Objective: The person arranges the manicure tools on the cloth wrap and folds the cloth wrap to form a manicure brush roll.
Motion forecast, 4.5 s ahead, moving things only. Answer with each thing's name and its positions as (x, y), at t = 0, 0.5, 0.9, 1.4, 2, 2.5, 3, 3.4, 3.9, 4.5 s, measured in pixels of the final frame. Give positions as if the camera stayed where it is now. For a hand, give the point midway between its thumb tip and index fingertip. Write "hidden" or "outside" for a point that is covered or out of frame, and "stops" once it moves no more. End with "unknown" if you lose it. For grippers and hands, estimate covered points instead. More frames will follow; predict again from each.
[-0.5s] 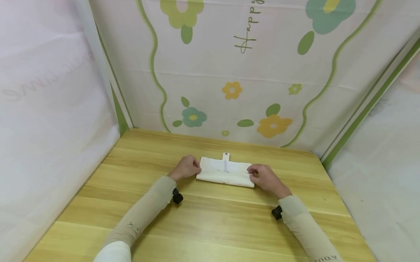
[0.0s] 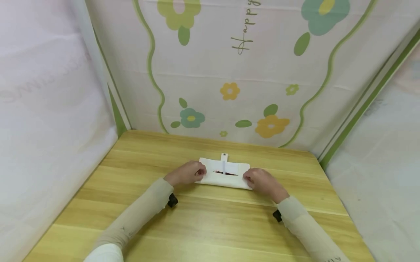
left hand: (203, 177) (201, 182) (201, 175) (201, 166) (213, 167) (220, 169) stops
right hand: (247, 182) (245, 187) (247, 180) (248, 171) (248, 170) (238, 159) (228, 154) (227, 153) (226, 160) (224, 167)

